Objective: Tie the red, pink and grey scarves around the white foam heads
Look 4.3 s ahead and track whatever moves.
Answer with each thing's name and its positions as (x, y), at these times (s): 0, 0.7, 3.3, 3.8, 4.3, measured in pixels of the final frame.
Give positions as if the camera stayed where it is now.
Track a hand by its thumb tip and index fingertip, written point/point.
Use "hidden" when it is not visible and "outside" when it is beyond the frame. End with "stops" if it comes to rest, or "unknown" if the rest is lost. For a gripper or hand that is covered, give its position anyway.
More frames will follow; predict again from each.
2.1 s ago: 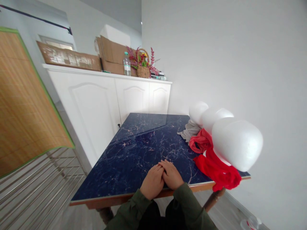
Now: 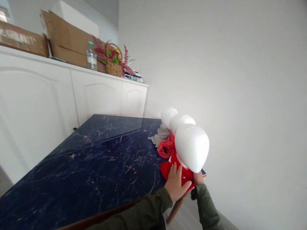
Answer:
white foam head: (192, 147) (128, 138) (134, 144) stops
red scarf: (185, 175) (110, 170) hidden (78, 164) (86, 173)
left hand: (188, 182)/(181, 165) (124, 173)/(116, 158) unknown

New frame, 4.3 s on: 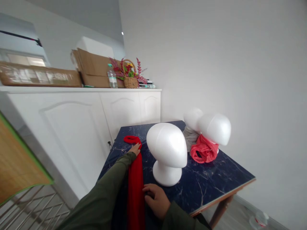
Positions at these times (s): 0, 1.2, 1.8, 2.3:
white foam head: (167, 150) (119, 135) (116, 132) (117, 131)
left hand: (144, 145)/(143, 142) (128, 152)/(121, 142) (122, 145)/(113, 140) (118, 160)/(107, 152)
right hand: (148, 198)/(142, 191) (168, 185)/(163, 170) (167, 182)/(163, 170) (205, 155)/(213, 152)

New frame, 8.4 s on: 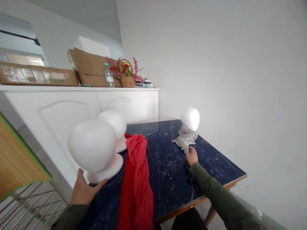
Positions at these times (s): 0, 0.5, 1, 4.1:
white foam head: (190, 119) (190, 120) (194, 123) (195, 154)
grey scarf: (185, 139) (183, 140) (186, 145) (153, 178)
right hand: (187, 151)/(188, 147) (186, 135)/(197, 135) (193, 142)/(193, 142) (195, 202)/(191, 190)

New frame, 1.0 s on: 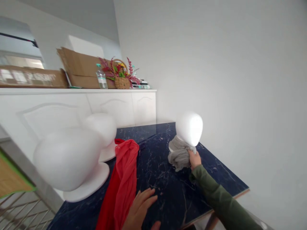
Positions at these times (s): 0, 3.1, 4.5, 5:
white foam head: (189, 130) (187, 172) (79, 212) outside
grey scarf: (180, 155) (105, 226) (136, 218) (136, 218)
left hand: (155, 223)/(158, 198) (135, 130)/(140, 127) outside/(82, 211) outside
right hand: (189, 150)/(189, 150) outside/(179, 224) outside/(106, 227) outside

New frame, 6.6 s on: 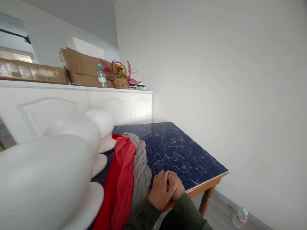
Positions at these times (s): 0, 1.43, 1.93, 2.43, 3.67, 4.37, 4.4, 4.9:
white foam head: (46, 185) (46, 185) (34, 195) (172, 142) (175, 142) stops
grey scarf: (141, 172) (141, 172) (141, 172) (141, 172) (138, 185) outside outside (211, 207)
right hand: (163, 180)/(160, 179) (160, 178)/(157, 173) outside/(78, 192) (159, 170)/(163, 155) (141, 159)/(139, 165) (220, 225)/(215, 227) (226, 224)/(221, 228) (239, 184)/(252, 206)

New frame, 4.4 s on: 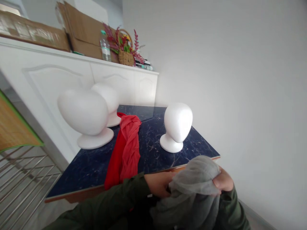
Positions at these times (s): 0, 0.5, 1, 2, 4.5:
grey scarf: (192, 190) (200, 171) (191, 107) (177, 148) hidden
left hand: (180, 200)/(188, 191) (157, 192)/(167, 186) (111, 75)/(125, 73) (167, 146)/(171, 147) unknown
right hand: (213, 182)/(209, 185) (228, 161)/(234, 178) (207, 98)/(208, 101) (188, 147)/(186, 147) unknown

